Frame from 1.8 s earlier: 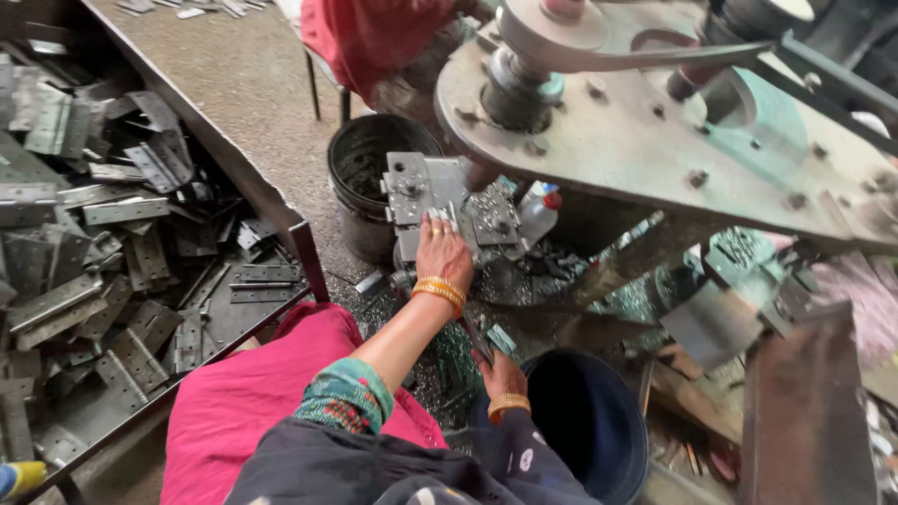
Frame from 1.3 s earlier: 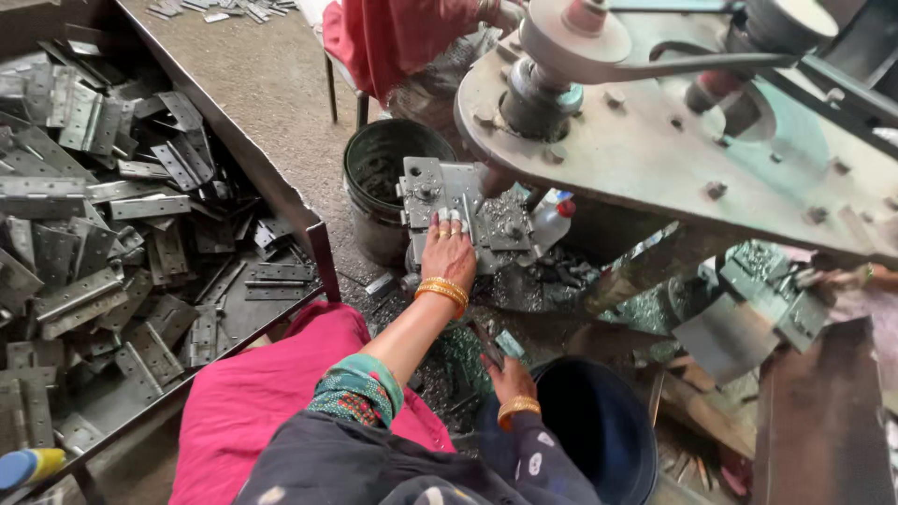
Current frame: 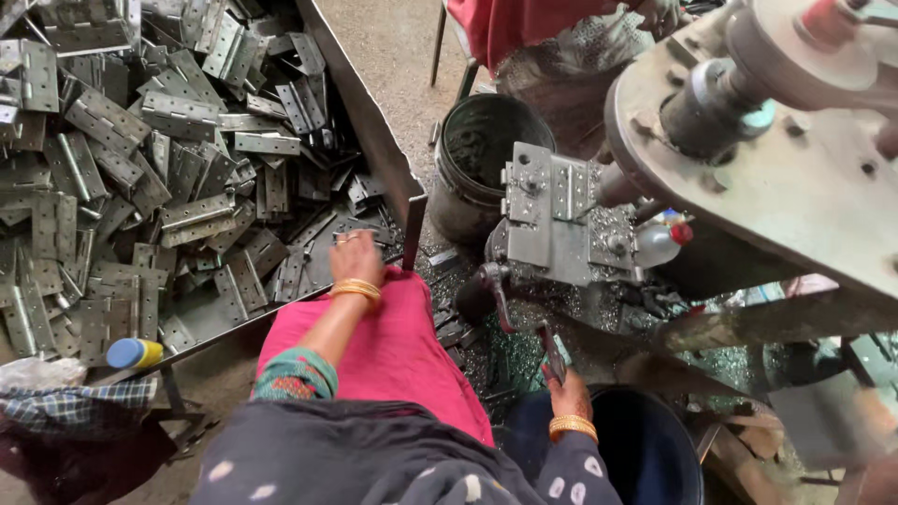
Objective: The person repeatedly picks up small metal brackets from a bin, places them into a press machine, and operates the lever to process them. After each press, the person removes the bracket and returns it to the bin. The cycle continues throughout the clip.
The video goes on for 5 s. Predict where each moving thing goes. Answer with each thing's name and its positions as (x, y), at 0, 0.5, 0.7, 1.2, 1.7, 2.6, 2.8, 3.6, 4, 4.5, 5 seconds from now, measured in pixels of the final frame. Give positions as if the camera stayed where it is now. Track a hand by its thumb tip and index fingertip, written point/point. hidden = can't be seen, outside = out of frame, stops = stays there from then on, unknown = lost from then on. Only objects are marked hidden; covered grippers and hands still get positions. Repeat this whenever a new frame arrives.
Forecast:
metal press lever handle: (551, 353) (559, 365) (555, 363) (625, 315) (625, 315) (612, 305) (595, 308) (546, 343) (572, 324) (548, 344) (548, 355)
steel hinge bracket: (354, 253) (344, 253) (327, 254) (466, 296) (562, 293) (580, 240) (579, 247) (567, 218) (578, 217) (580, 208) (574, 202)
left hand: (378, 257)/(366, 238) (347, 272)/(330, 257) (325, 261)/(318, 244) (458, 286)/(452, 273) (535, 285)/(529, 269) (545, 242)/(545, 220) (554, 267)/(542, 245) (547, 234)/(539, 215) (549, 239)/(543, 227) (553, 238)/(545, 228) (539, 234)/(536, 216)
right hand: (545, 365)/(558, 370) (551, 376)/(568, 379) (554, 371)/(574, 366) (458, 311)/(470, 278) (543, 308)/(549, 279) (577, 294)/(603, 271) (590, 311)/(596, 307) (542, 360)/(556, 354) (561, 338)/(579, 345) (540, 367)/(551, 365) (539, 366)/(547, 366)

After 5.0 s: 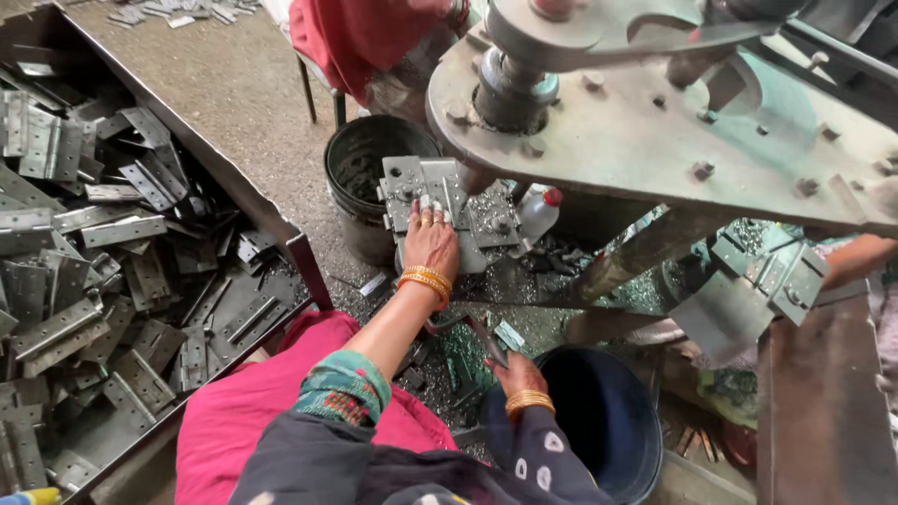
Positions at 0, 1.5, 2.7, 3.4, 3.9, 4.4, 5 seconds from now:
metal press lever handle: (488, 344) (496, 321) (485, 341) (501, 353) hidden hidden hidden
steel hinge bracket: (445, 196) (453, 223) (438, 192) (428, 205) stops
steel hinge bracket: (251, 318) (251, 318) (251, 318) (251, 318) (314, 322) (274, 315) (352, 276)
left hand: (447, 233)/(441, 217) (464, 253)/(453, 244) (453, 226)/(444, 210) (433, 270)/(431, 249) (321, 316)/(320, 319) (319, 279)/(310, 278) (329, 294)/(327, 291)
right hand: (489, 356)/(498, 354) (495, 328)/(513, 318) (492, 357)/(503, 349) (508, 363)/(526, 355) (441, 294)/(447, 282) unknown

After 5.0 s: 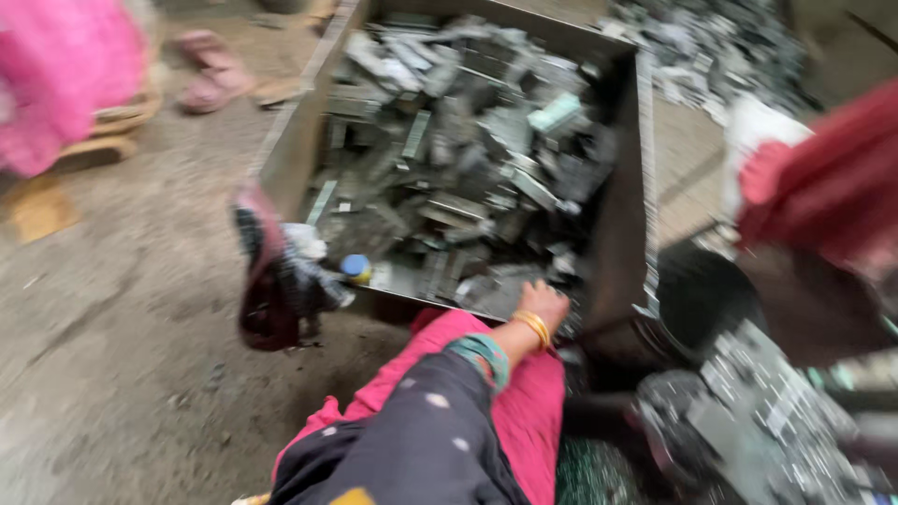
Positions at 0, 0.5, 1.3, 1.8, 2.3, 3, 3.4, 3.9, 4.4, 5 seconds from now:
metal press lever handle: hidden (675, 469) (624, 474) (630, 479) (636, 478) (615, 473) (671, 489) (672, 484) (657, 483) (626, 477)
steel hinge bracket: (615, 333) (725, 385) (733, 379) (730, 372) (746, 363) (761, 338) hidden hidden hidden hidden
steel hinge bracket: hidden hidden hidden hidden hidden hidden (705, 410) (693, 399) (713, 372) (724, 361)
left hand: (558, 315)/(555, 311) (682, 390)/(681, 380) (697, 391)/(700, 369) (687, 387)/(684, 371) (697, 373)/(697, 357) (699, 362)/(709, 339) (684, 412)/(704, 411) (681, 412)/(686, 395) (707, 396)/(709, 369) (706, 387)/(704, 368)
right hand: (648, 389)/(665, 391) (666, 489)/(683, 504) (615, 494)/(625, 501) (616, 488)/outside (619, 498)/outside (599, 484)/(613, 493) (708, 500)/outside (696, 494)/outside (654, 497)/outside (614, 500)/outside

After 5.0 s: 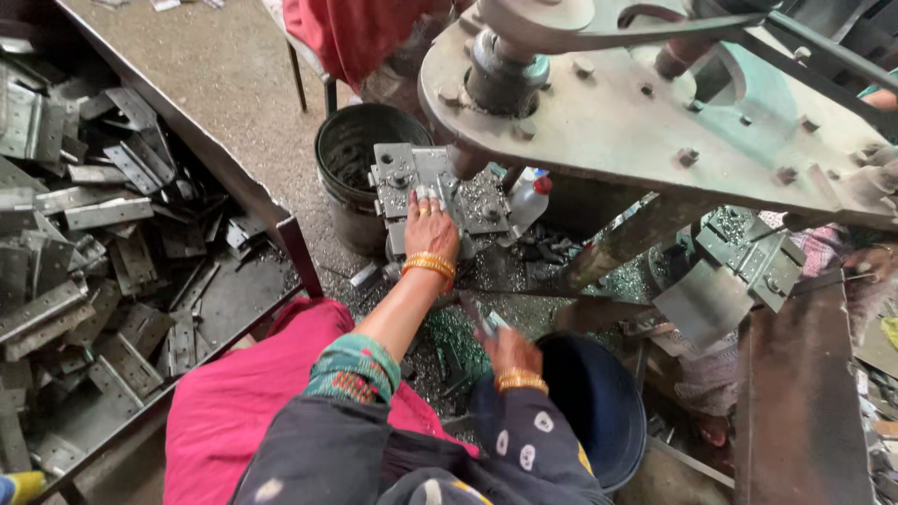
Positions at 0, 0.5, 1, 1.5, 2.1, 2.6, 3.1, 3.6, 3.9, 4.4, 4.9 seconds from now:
metal press lever handle: (480, 323) (479, 329) (479, 331) (495, 317) (499, 298) (498, 299) (495, 301) (498, 297) (499, 301) (489, 314) (485, 323)
steel hinge bracket: (439, 196) (439, 184) (441, 171) hidden hidden hidden hidden hidden hidden hidden hidden
steel hinge bracket: hidden hidden hidden hidden hidden (257, 301) (239, 286) (442, 230) (455, 232) (446, 217) (452, 206)
left hand: (447, 225)/(437, 213) (443, 212)/(437, 193) (448, 210)/(440, 188) (411, 248)/(412, 227) (206, 344)/(156, 359) (259, 320)/(238, 303) (234, 301)/(221, 282) (436, 244)/(434, 228) (457, 254)/(452, 232) (456, 238)/(444, 215) (454, 237)/(445, 221)
right hand: (486, 345)/(499, 337) (480, 340)/(491, 338) (478, 346)/(490, 340) (500, 318)/(515, 305) (520, 300)/(532, 306) (518, 302)/(529, 302) (517, 301)/(527, 302) (507, 306)/(521, 298) (503, 316)/(517, 308) (497, 332)/(511, 329) (487, 341)/(503, 336)

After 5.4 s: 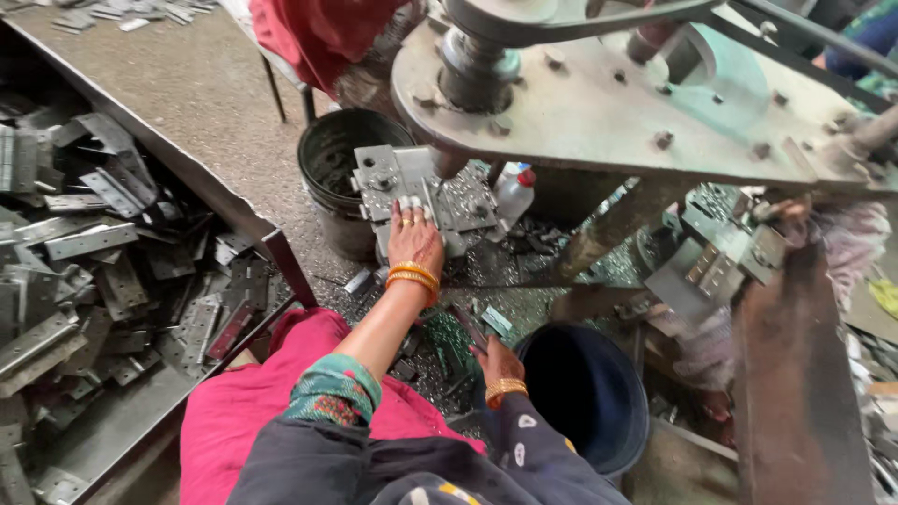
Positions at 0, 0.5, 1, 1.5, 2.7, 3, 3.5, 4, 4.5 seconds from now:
metal press lever handle: (471, 330) (473, 319) (481, 320) (470, 319) (475, 315) (467, 328) (472, 324) (478, 311) (488, 337)
steel hinge bracket: (424, 196) (417, 174) (417, 173) hidden hidden hidden hidden hidden hidden
steel hinge bracket: hidden hidden hidden (423, 217) (431, 215) (424, 214) (422, 202) (417, 175) (422, 185)
left hand: (431, 227)/(423, 211) (427, 223)/(419, 207) (420, 218)/(418, 203) (415, 238)/(413, 219) (436, 228)/(422, 210) (432, 243)/(425, 230) (426, 226)/(420, 216) (424, 216)/(418, 205) (347, 283)/(339, 270)
right hand: (479, 344)/(490, 333) (482, 342)/(493, 340) (478, 343)/(493, 340) (475, 345)/(492, 333) (472, 333)/(490, 339) (468, 342)/(483, 348) (475, 339)/(484, 341) (480, 339)/(496, 341) (487, 351)/(503, 352)

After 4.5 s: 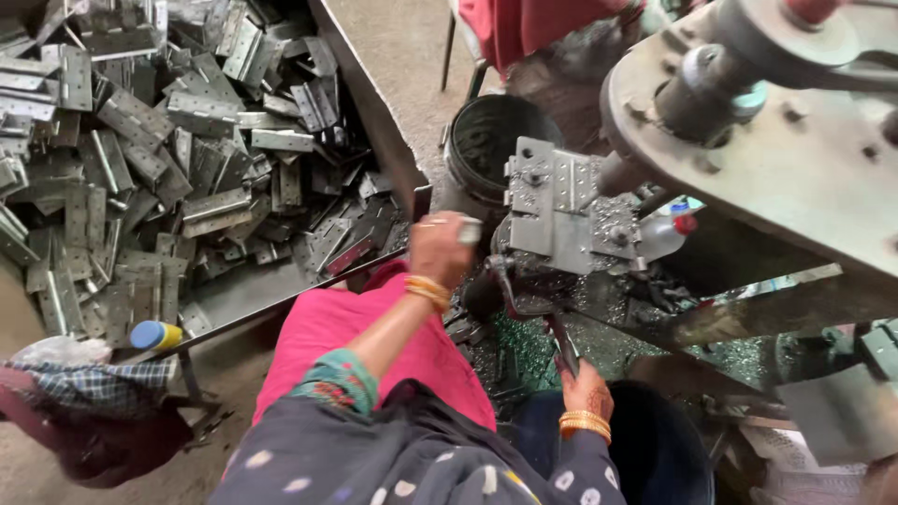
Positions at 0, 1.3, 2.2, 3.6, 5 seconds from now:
metal press lever handle: (564, 348) (570, 330) (559, 338) (569, 328) (566, 331)
steel hinge bracket: hidden (580, 230) (558, 208) (570, 173) hidden
left hand: (462, 241)/(459, 227) (592, 249)/(592, 242) (556, 235)/(549, 222) (561, 236)/(558, 213) (565, 238)/(556, 226)
right hand: (558, 361)/(572, 368) (565, 345)/(579, 343) (560, 356)/(567, 356) (581, 343)/(596, 336) (564, 350)/(575, 357)

